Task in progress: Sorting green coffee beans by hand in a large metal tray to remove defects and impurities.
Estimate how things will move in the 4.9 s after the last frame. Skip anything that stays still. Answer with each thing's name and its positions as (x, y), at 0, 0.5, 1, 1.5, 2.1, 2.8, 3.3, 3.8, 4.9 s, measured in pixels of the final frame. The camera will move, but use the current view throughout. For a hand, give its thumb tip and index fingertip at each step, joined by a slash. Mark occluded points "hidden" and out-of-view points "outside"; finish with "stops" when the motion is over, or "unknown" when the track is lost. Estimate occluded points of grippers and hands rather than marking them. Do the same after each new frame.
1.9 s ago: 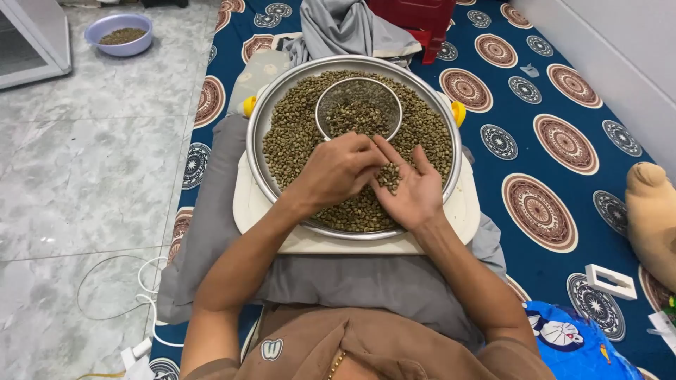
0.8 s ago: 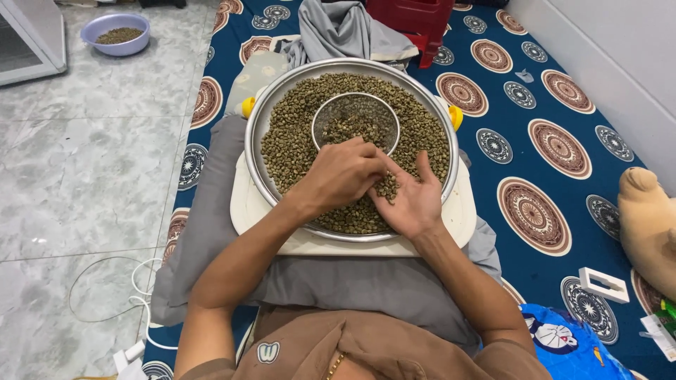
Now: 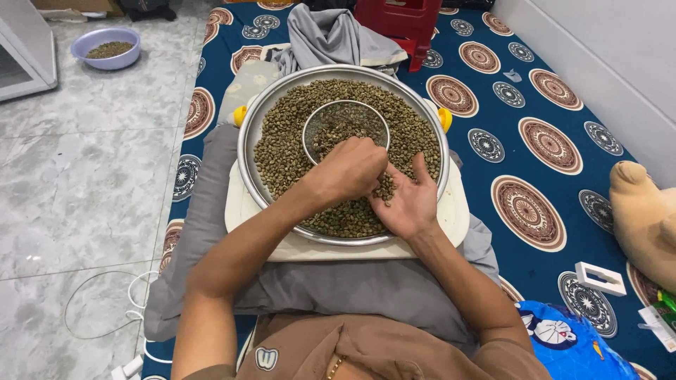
small round metal mesh strainer: (345, 135) (344, 139) (343, 137) (364, 128) stops
left hand: (371, 178)/(366, 181) (341, 144)/(349, 144) (344, 173)/(351, 165) (343, 155)/(344, 160) (376, 185)/(369, 176) (361, 170)/(355, 169) (372, 191)/(386, 199) (380, 184)/(388, 187) (382, 193)/(383, 189)
right hand: (425, 154)/(374, 151) (430, 148)/(375, 144) (436, 150)/(379, 144) (435, 149)/(378, 144) (429, 149)/(373, 144) (426, 151)/(372, 147) (435, 145)/(370, 139) (430, 153)/(371, 145) (429, 152)/(380, 155)

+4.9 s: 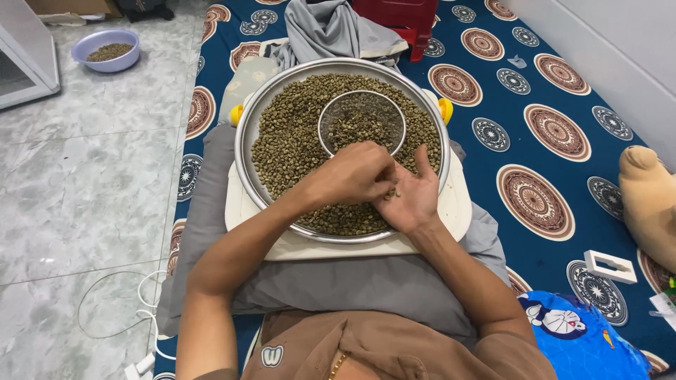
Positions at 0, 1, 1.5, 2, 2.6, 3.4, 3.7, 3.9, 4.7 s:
left hand: (383, 189)/(384, 185) (382, 152)/(385, 149) (382, 175)/(378, 172) (393, 178)/(396, 179) (398, 160)/(399, 156) (390, 168)/(391, 166) (383, 158)/(381, 158) (391, 169)/(387, 167) (366, 170)/(371, 172)
right hand: (430, 146)/(380, 150) (431, 144)/(378, 143) (430, 145)/(370, 140) (422, 147)/(388, 156) (426, 152)/(385, 148) (422, 147)/(380, 149) (423, 148)/(378, 147) (425, 149)/(383, 155) (428, 147)/(370, 142)

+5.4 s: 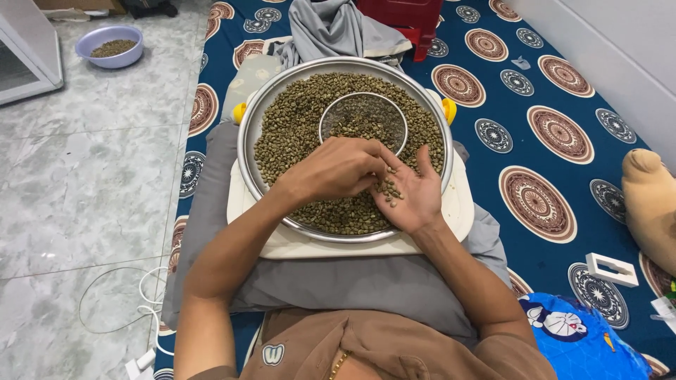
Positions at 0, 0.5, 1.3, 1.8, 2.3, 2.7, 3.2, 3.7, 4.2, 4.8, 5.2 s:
small round metal mesh strainer: (363, 128) (363, 128) (363, 128) (364, 130) (362, 137) (368, 137) (383, 137) stops
left hand: (373, 180)/(378, 182) (372, 171)/(376, 171) (395, 193)/(394, 187) (349, 134)/(345, 135) (326, 180)/(305, 176) (326, 177)/(316, 177) (325, 187)/(330, 163) (340, 177)/(344, 175) (354, 169)/(362, 171) (362, 172)/(364, 171) (366, 164)/(370, 164)
right hand: (431, 146)/(372, 140) (432, 147)/(375, 143) (429, 144)/(372, 140) (435, 144)/(376, 137) (382, 212)/(361, 141) (371, 220)/(388, 181) (378, 195)/(386, 189) (373, 171)/(348, 173) (384, 159)/(348, 163) (405, 149)/(352, 160) (400, 151)/(355, 160)

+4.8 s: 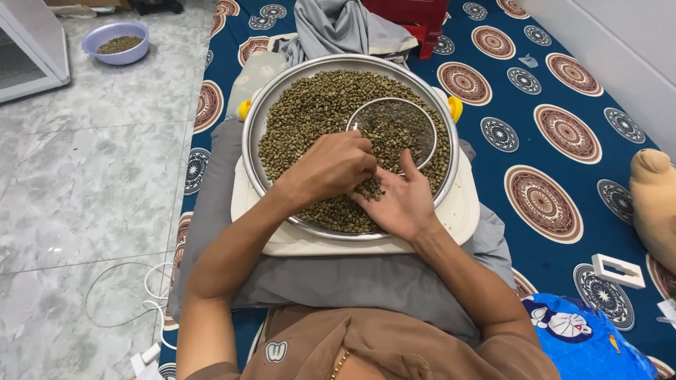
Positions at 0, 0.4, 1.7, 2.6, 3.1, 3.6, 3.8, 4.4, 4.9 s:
handful of green coffee beans: (370, 189) (373, 190) (376, 186) (377, 188) (379, 189) (381, 191) (381, 191) (380, 191) (389, 194)
left hand: (369, 170)/(371, 169) (374, 162)/(377, 162) (349, 162)/(353, 162) (357, 185)/(357, 180) (363, 183)/(365, 182) (365, 184)/(366, 184) (368, 187)/(370, 188) (354, 174)/(358, 175) (378, 201)/(378, 194)

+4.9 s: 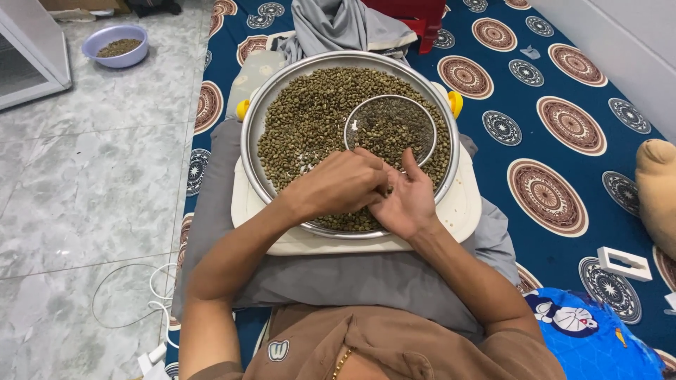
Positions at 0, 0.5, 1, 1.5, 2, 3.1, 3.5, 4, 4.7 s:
handful of green coffee beans: (386, 190) (384, 189) (387, 188) (384, 195) (370, 192) (376, 190) stops
left hand: (374, 197)/(374, 191) (369, 185)/(374, 192) (368, 195)/(371, 196) (366, 197)/(372, 201) (344, 164)/(353, 162) (350, 195)/(353, 196) (375, 194)/(380, 198) (335, 167)/(337, 167) (347, 179)/(350, 179)

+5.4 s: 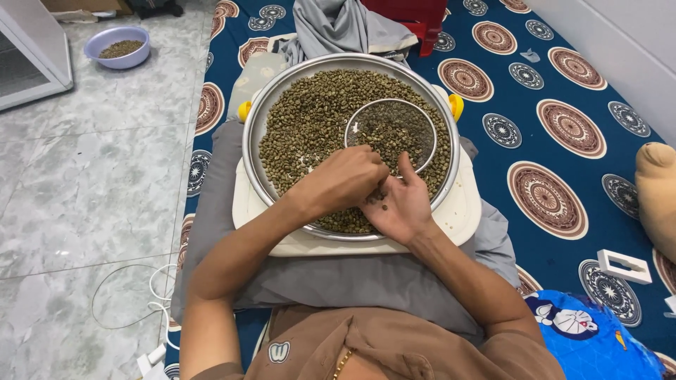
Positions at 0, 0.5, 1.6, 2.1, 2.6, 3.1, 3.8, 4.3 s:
left hand: (373, 179)/(375, 177) (377, 172)/(374, 175) (369, 174)/(367, 172) (363, 187)/(365, 188) (365, 185)/(361, 178) (367, 182)/(362, 181) (363, 175)/(364, 172) (370, 180)/(372, 180)
right hand: (410, 152)/(359, 165) (411, 149)/(367, 166) (410, 153)/(357, 153) (409, 152)/(357, 152) (410, 153)/(361, 158) (411, 151)/(362, 164) (410, 145)/(358, 157) (409, 150)/(358, 157)

